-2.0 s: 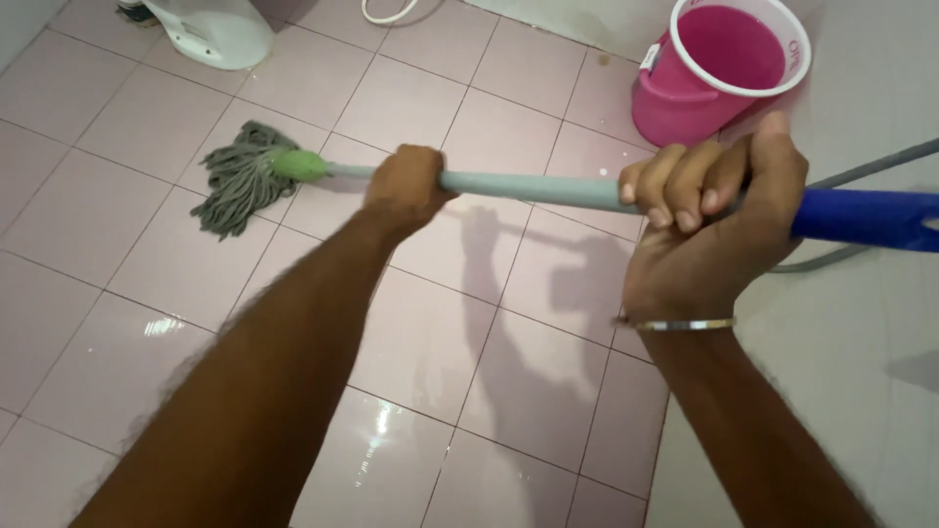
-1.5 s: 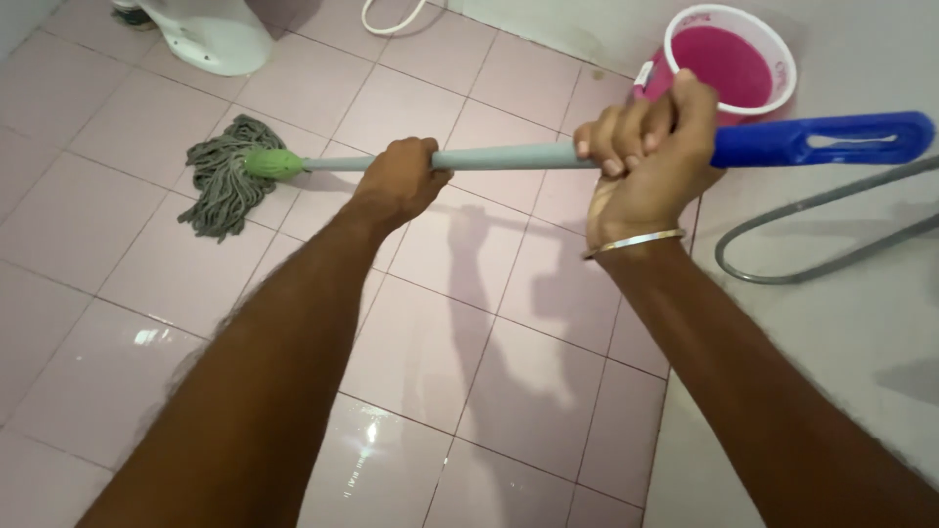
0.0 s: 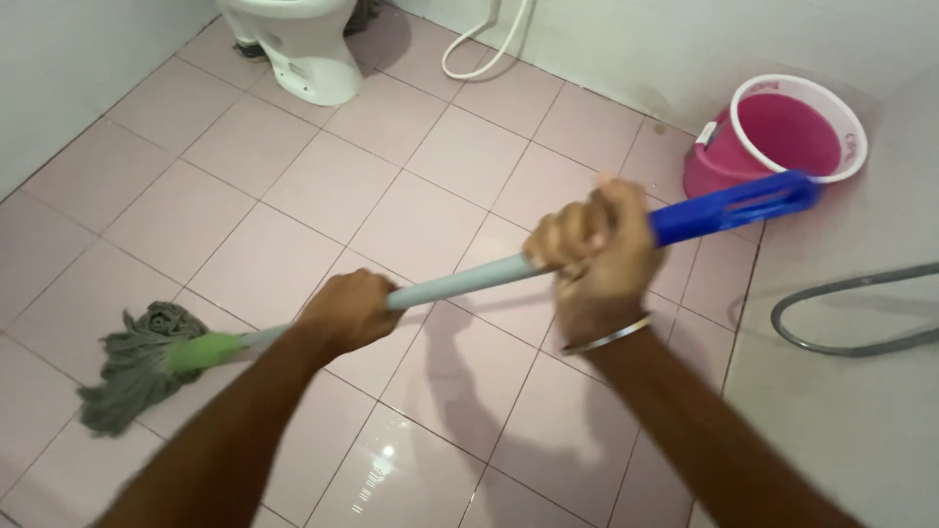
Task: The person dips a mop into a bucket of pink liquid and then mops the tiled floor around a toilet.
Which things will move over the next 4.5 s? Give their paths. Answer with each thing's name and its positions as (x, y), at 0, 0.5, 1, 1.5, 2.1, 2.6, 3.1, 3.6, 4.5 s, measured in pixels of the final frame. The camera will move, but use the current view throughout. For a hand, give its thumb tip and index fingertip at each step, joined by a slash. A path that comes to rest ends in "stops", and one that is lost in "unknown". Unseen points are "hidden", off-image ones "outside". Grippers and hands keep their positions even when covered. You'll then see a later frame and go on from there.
string mop with gray handle and blue grip: (408, 296) (555, 206) (514, 171) (372, 224) (324, 363) (481, 298) (542, 209) (486, 170) (337, 333)
left hand: (397, 306)/(393, 307) (535, 217)/(519, 221) (500, 190)/(488, 189) (364, 240)/(349, 240) (307, 397)/(296, 391) (458, 318)/(444, 311) (508, 218)/(500, 218) (467, 190)/(454, 186) (309, 365)/(301, 360)
right hand: (606, 178)/(617, 242) (910, 70)/(875, 159) (751, 72)/(739, 144) (520, 128)/(524, 178) (454, 224)/(472, 272) (749, 165)/(747, 237) (815, 130)/(800, 214) (694, 64)/(685, 131) (476, 214)/(492, 263)

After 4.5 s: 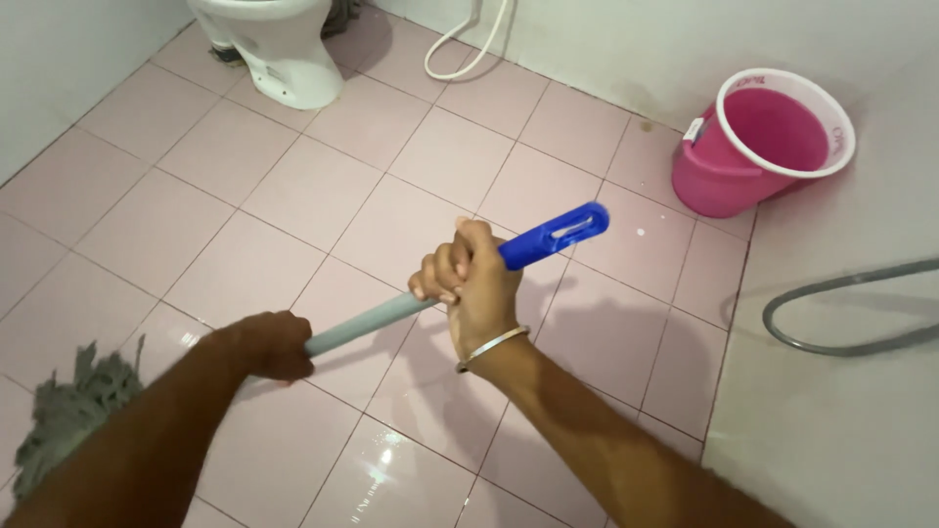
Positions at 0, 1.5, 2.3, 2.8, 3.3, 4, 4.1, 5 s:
string mop with gray handle and blue grip: (326, 340) (434, 191) (109, 239) (77, 239) (124, 225) (156, 219) (158, 220) (259, 61)
left hand: (299, 370)/(292, 365) (429, 206)/(415, 199) (162, 255)/(155, 258) (142, 258)/(138, 262) (160, 253)/(155, 256) (185, 253)/(179, 255) (184, 249)/(178, 257) (296, 106)/(285, 104)
right hand: (462, 219)/(479, 268) (602, 131)/(591, 197) (115, 128)/(143, 199) (67, 125)/(105, 192) (156, 102)/(181, 160) (227, 96)/(240, 147) (232, 92)/(246, 143) outside/(328, 2)

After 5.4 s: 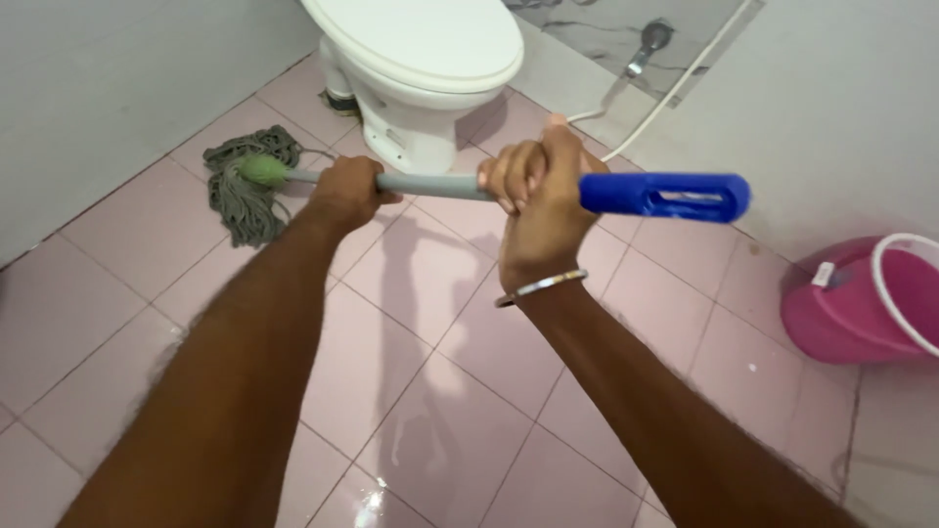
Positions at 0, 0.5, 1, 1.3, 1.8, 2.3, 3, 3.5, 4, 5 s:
string mop with gray handle and blue grip: (396, 183) (266, 203) (222, 273) (288, 292) (464, 259) (444, 159) (412, 142) (334, 166) (265, 215) (106, 294)
left hand: (401, 199)/(384, 193) (289, 225)/(262, 222) (215, 296)/(207, 289) (289, 309)/(276, 312) (435, 276)/(427, 281) (426, 185)/(411, 179) (411, 166)/(403, 155) (342, 182)/(327, 178) (284, 226)/(266, 224) (139, 312)/(124, 313)
right hand: (557, 117)/(547, 181) (392, 107)/(397, 167) (356, 156)/(371, 214) (467, 178)/(483, 242) (768, 142)/(762, 221) (674, 78)/(646, 142) (483, 123)/(476, 147) (396, 142)/(395, 169) (308, 198)/(311, 232) (154, 247)/(167, 295)

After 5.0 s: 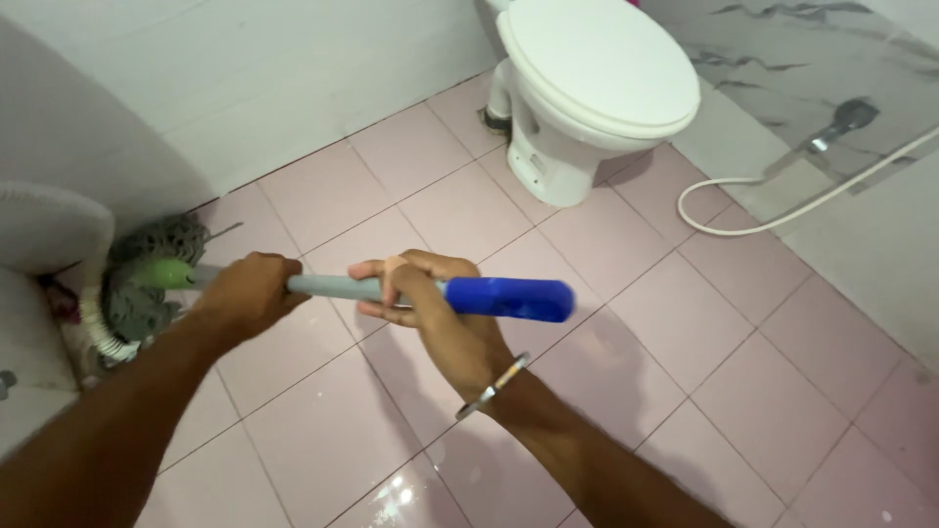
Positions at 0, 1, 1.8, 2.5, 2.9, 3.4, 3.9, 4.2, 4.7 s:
string mop with gray handle and blue grip: (310, 285) (636, 238) (477, 238) (352, 286) (288, 303) (369, 295) (575, 290) (617, 260) (562, 228)
left hand: (306, 296)/(294, 294) (596, 239)/(588, 232) (451, 236)/(444, 228) (334, 282)/(329, 277) (277, 299)/(272, 296) (348, 297)/(334, 296) (538, 283)/(519, 283) (572, 256)/(561, 243) (538, 228)/(532, 215)
right hand: (395, 267)/(392, 311) (835, 271)/(786, 296) (580, 267)/(547, 288) (421, 323)/(399, 355) (346, 329)/(329, 368) (485, 281)/(470, 322) (821, 296)/(767, 328) (837, 302)/(778, 313) (640, 259)/(602, 262)

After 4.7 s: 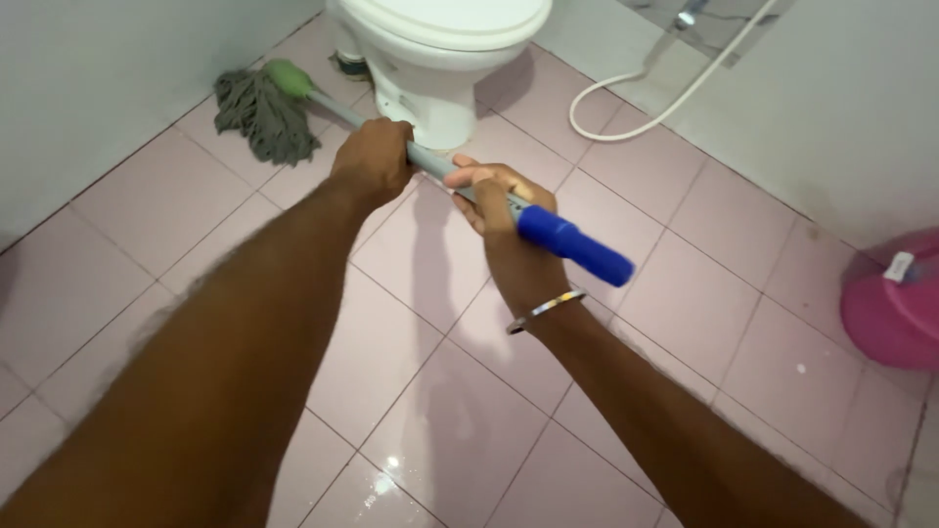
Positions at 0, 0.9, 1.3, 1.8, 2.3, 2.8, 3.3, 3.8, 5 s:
string mop with gray handle and blue grip: (423, 157) (345, 176) (275, 208) (177, 251) (18, 116) outside outside outside outside
left hand: (415, 164)/(407, 151) (331, 177)/(328, 176) (269, 209)/(263, 204) (186, 247)/(175, 250) (122, 151)/(95, 146) outside unknown
right hand: (481, 174)/(447, 185) (368, 189)/(348, 211) (287, 224)/(266, 248) (167, 267)/(158, 297) outside unknown

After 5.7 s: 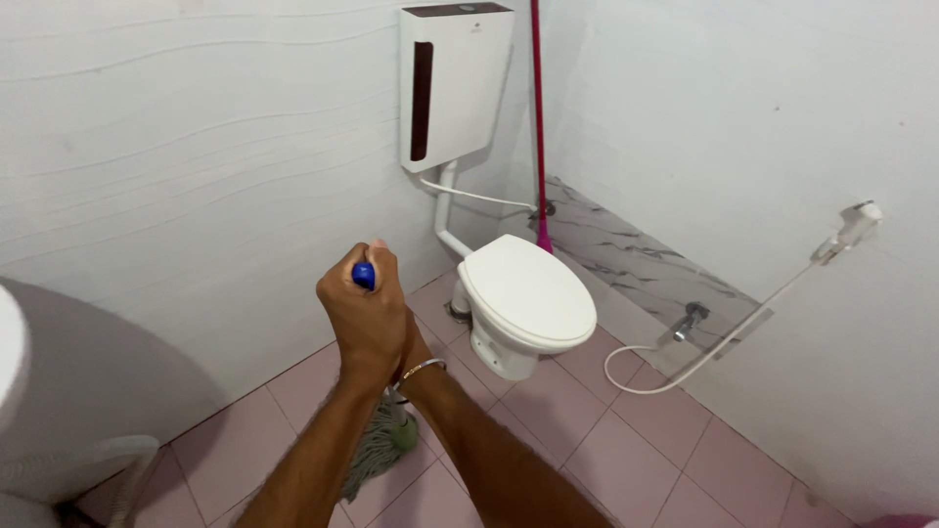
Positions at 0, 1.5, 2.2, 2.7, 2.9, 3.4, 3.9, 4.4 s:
string mop with gray handle and blue grip: (384, 356) (295, 380) (456, 388) (589, 390) (630, 403) (607, 419) (478, 385) (438, 403)
left hand: (381, 243)/(370, 297) (201, 282)/(208, 333) (385, 316)/(392, 354) (550, 303)/(555, 333) (589, 302)/(592, 335) (571, 274)/(569, 316) (403, 287)/(396, 342) (283, 332)/(282, 375)
right hand: (347, 327)/(351, 311) (289, 392)/(302, 406) (441, 397)/(444, 402) (564, 396)/(572, 400) (599, 407)/(606, 413) (581, 432)/(591, 444) (461, 389)/(464, 397) (436, 414)/(443, 416)

